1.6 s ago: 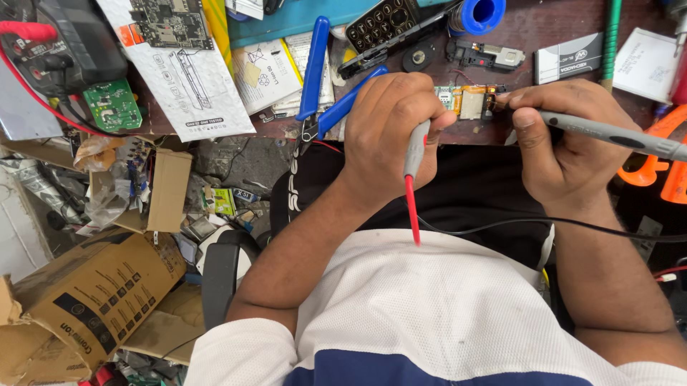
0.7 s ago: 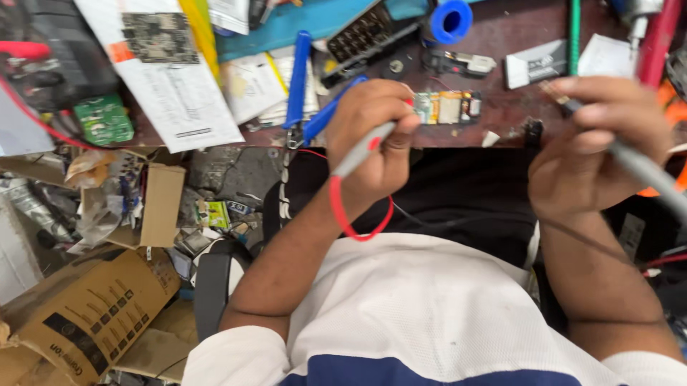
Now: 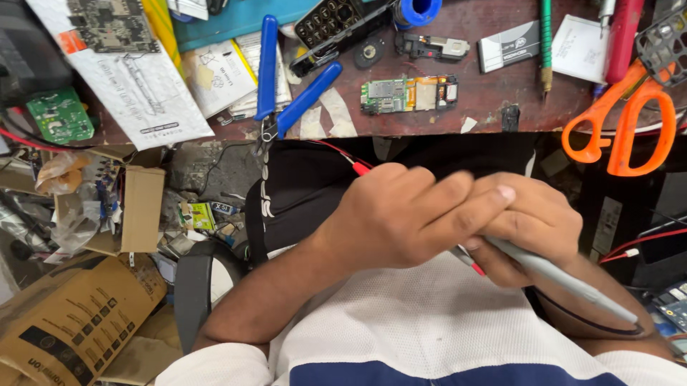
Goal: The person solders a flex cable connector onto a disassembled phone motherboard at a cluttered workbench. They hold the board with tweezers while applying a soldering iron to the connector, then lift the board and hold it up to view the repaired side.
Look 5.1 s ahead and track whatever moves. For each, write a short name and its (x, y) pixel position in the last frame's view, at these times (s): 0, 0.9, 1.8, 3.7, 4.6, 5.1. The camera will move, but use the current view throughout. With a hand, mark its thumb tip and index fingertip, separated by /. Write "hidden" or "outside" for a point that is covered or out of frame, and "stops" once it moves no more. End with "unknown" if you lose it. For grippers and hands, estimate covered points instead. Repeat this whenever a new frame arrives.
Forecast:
grey multimeter probe with red lead: (459, 253) hidden (291, 263) stops
grey multimeter probe with black lead: (558, 277) hidden (333, 228) stops
phone motherboard with orange flex cable: (409, 94) (405, 94) (406, 105) (427, 104) (430, 105) (433, 107)
left hand: (479, 211)/(514, 187) (345, 218)/(348, 181) (416, 135)/(402, 104) (411, 129)/(403, 87) (418, 130)/(410, 88) (417, 127)/(408, 85)
right hand: (454, 221)/(466, 206) (441, 108)/(460, 69) (439, 104)/(439, 67) unknown

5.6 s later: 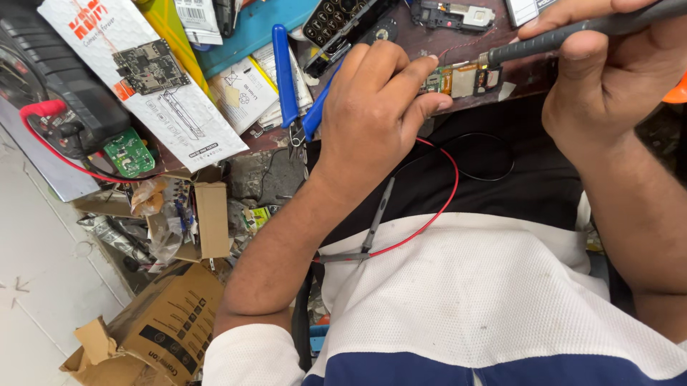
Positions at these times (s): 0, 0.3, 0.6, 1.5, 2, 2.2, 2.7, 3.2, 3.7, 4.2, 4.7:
phone motherboard with orange flex cable: (459, 80) (458, 81) (458, 82) (427, 113) (489, 238) (491, 264) (529, 274) (562, 278) (550, 260) (542, 261) (503, 248)
soldering iron with dark grey handle: (574, 34) (563, 36) (556, 35) (667, 17) (677, 77) (622, 138) (629, 151) (639, 154) (616, 148) (620, 154) (613, 166)
left hand: (450, 105)/(433, 60) (450, 105)/(433, 60) (452, 105)/(434, 58) (455, 115)/(444, 101) (510, 264)/(511, 241) (517, 298)/(521, 273) (516, 290)/(521, 259) (512, 273)/(522, 258) (506, 263)/(513, 254) (488, 253)/(501, 251) (492, 253)/(481, 242)
right hand: (578, 48)/(609, 7) (576, 46)/(594, 9) (578, 45)/(577, 14) (650, 64)/(623, 16) (593, 258)/(640, 204) (563, 278)/(666, 238) (552, 285)/(649, 255) (564, 277)/(577, 255) (554, 266)/(581, 229) (548, 267)/(610, 264) (525, 260)/(585, 248)

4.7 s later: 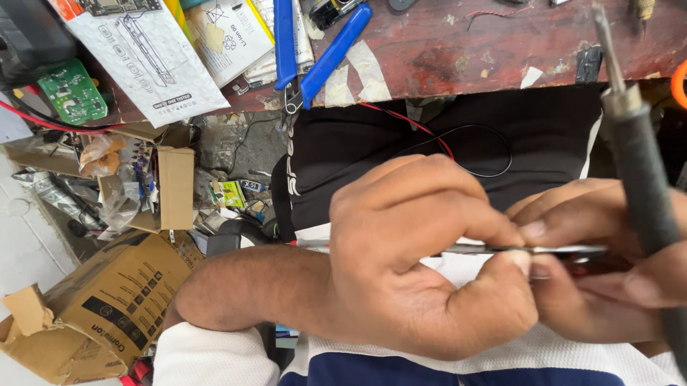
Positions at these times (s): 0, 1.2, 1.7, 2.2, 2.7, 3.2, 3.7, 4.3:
phone motherboard with orange flex cable: (515, 250) (464, 75) (442, 48) stops
soldering iron with dark grey handle: (642, 172) (627, 81) (674, 50) outside outside (682, 58) (682, 54) (683, 44)
left hand: (510, 255)/(500, 242) (458, 77)/(453, 13) (437, 42)/outside outside outside (529, 1)/outside (534, 10)/outside (537, 5)/outside
right hand: (523, 262)/(608, 257) (543, 92)/(612, 83) (647, 85)/(670, 9) (655, 24)/outside outside outside/(682, 69) outside/(682, 61) outside/(680, 61)

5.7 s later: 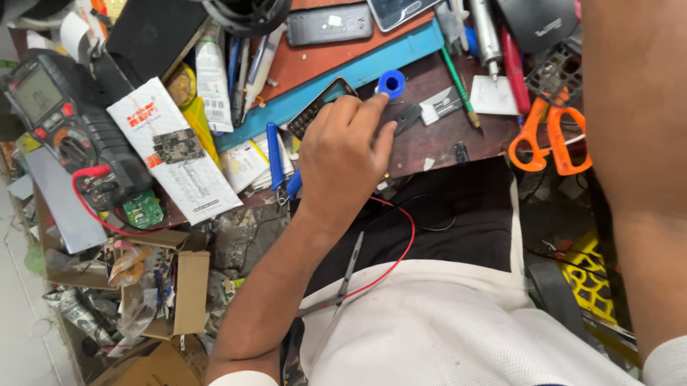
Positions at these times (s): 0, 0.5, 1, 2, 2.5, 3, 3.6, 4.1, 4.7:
soldering iron with dark grey handle: hidden hidden hidden (366, 230) (352, 206) (340, 208) (336, 205) (346, 176) (358, 165)
flux syringe with blue label: (261, 64) (261, 64) (261, 64) (265, 72) (266, 75) (355, 75) (529, 67) (532, 142) (447, 144)
left hand: (391, 126)/(383, 98) (381, 113)/(380, 83) (400, 158)/(398, 144) (356, 237)/(367, 218) (348, 212)/(355, 192) (336, 216)/(344, 196) (328, 212)/(336, 192) (344, 181)/(353, 173) (362, 164)/(366, 162)

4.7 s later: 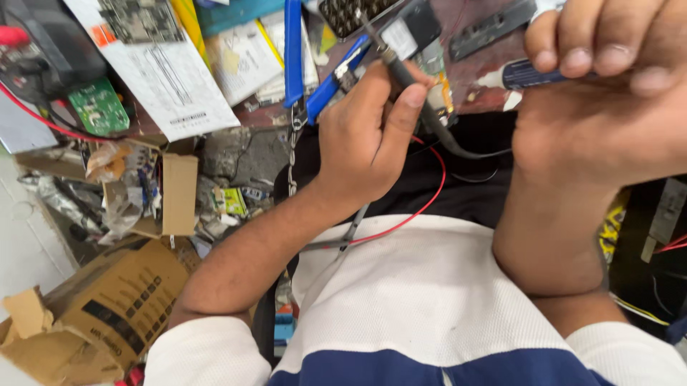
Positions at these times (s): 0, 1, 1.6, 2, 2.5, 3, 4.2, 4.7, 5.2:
soldering iron with dark grey handle: (408, 86) (413, 75) (415, 76) (413, 77) (409, 95) (398, 90) (416, 96) (416, 7) (434, 24)
flux syringe with blue label: (537, 73) (497, 76) (500, 76) (551, 65) outside outside stops
left hand: (416, 86)/(418, 82) (426, 87)/(423, 93) (428, 87)/(425, 91) (423, 85)/(421, 89) (412, 83)/(418, 81) (401, 83)/(411, 82) (404, 58)/(409, 61) (450, 73)/(440, 29) (463, 64)/(449, 32)
right hand: outside/(645, 63) outside/(602, 118) (662, 83)/(599, 83) (668, 67)/(621, 51) unknown

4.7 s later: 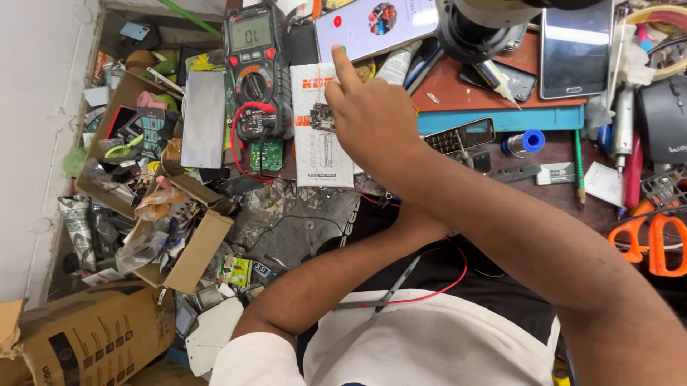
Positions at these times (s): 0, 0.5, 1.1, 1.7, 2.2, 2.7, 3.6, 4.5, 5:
soldering iron with dark grey handle: (464, 155) (474, 167) (479, 188) (536, 272) (672, 372) outside (626, 364) (547, 249) (538, 275)
green-handled pick tool: (580, 164) (580, 164) (580, 164) (580, 164) (576, 151) (612, 225) (419, 253) (456, 214) (451, 220)
left hand: (481, 197)/(476, 171) (491, 193)/(483, 174) (483, 179)/(475, 175) (528, 272)/(530, 262) (581, 185)/(576, 182) (590, 248)/(584, 232) (441, 277)/(451, 255) (476, 247)/(446, 216) (476, 234)/(449, 224)
right hand: (344, 107)/(348, 102) (341, 110)/(342, 97) (369, 282)/(363, 262) (529, 308)/(541, 278) outside/(658, 275) outside (626, 325)/(603, 286) (524, 247)/(544, 227) (514, 266)/(535, 258)

